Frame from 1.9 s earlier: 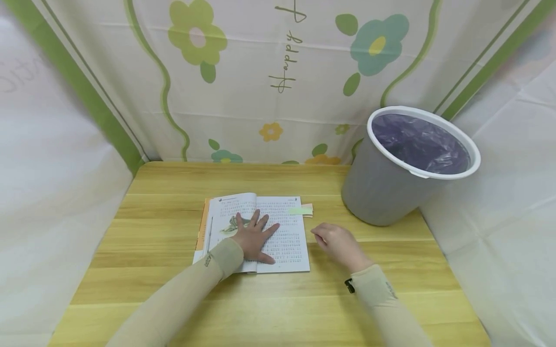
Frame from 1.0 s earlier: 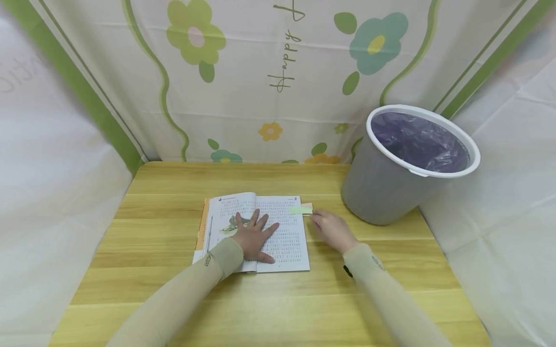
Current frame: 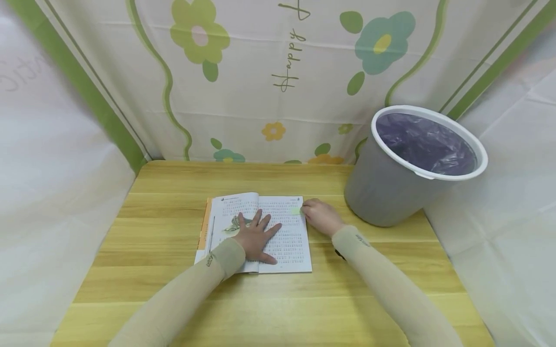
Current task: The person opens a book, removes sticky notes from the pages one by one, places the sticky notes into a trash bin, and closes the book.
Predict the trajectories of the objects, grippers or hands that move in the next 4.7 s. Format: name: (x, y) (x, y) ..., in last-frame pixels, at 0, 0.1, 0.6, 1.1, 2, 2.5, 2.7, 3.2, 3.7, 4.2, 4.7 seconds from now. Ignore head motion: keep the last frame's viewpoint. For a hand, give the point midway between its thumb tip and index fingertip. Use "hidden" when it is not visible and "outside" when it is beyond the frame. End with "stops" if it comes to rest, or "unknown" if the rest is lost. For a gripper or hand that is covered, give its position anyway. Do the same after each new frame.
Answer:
narrow light green sticky note: (298, 210) (298, 210) (297, 211) (297, 211) (298, 211) (298, 210) (300, 207) (316, 200) (323, 204) (332, 209) (360, 212)
right hand: (304, 214) (303, 214) (303, 215) (303, 215) (303, 214) (304, 213) (305, 212) (319, 204) (330, 205) (340, 215) (370, 219)

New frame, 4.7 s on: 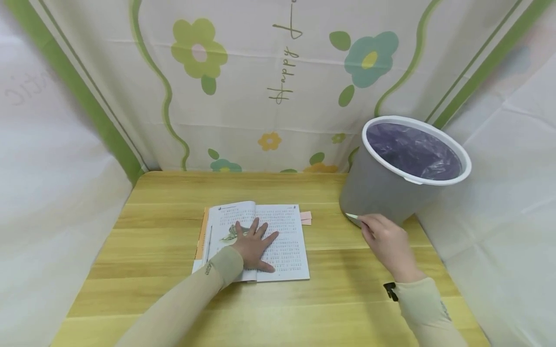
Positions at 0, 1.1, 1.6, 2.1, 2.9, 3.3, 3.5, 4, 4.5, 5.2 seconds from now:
narrow light green sticky note: (353, 216) (403, 191) (421, 173) (428, 146) (410, 142) hidden hidden hidden hidden hidden
right hand: (363, 223) (418, 198) (437, 179) (444, 152) (422, 146) (416, 157) (413, 157) (423, 141) (375, 198) (319, 240)

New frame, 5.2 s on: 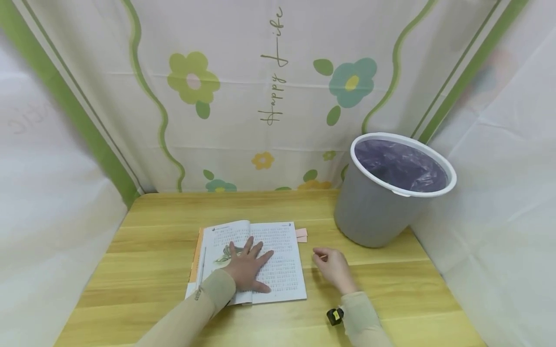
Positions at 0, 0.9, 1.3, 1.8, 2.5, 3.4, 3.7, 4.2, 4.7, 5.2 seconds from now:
left hand: (271, 273) (270, 273) (270, 267) (238, 247) (246, 253) (232, 252) (228, 251) (218, 252) (195, 227) (236, 243)
right hand: (314, 255) (297, 259) (295, 254) (293, 259) (292, 256) (262, 266) (252, 275) (241, 283) (233, 293) (234, 294)

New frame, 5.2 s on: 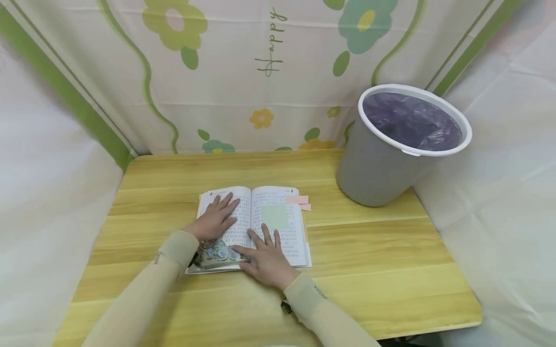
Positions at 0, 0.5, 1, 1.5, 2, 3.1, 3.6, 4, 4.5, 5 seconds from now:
left hand: (235, 209) (247, 219) (258, 222) (265, 224) stops
right hand: (234, 258) (240, 256) (270, 240) (288, 231) (279, 225) (276, 225) (275, 226) (275, 224) stops

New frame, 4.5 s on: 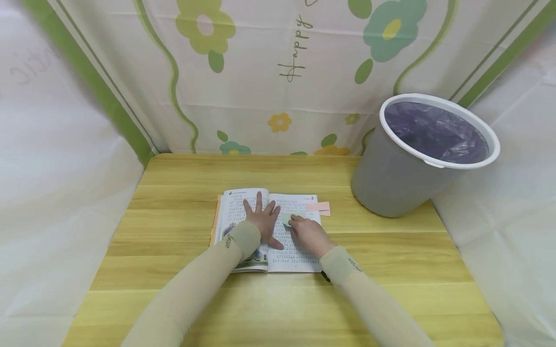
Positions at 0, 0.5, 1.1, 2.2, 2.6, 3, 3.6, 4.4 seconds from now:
square pale green sticky note: (288, 220) (288, 219) (289, 218) (290, 216) (293, 212) (302, 205) (345, 179) (446, 119)
right hand: (289, 227) (291, 224) (294, 222) (296, 218) (297, 214) (307, 209) (355, 184) (466, 122)

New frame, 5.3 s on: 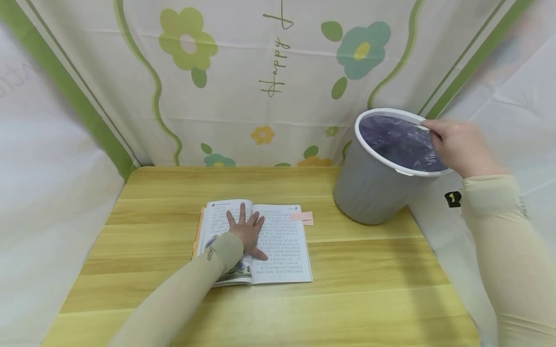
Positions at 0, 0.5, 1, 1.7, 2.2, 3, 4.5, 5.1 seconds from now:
square pale green sticky note: (419, 126) (402, 139) (390, 147) hidden hidden hidden hidden hidden
right hand: (430, 127) (418, 137) (410, 144) (418, 136) (400, 155) (329, 232) (300, 218) (302, 219)

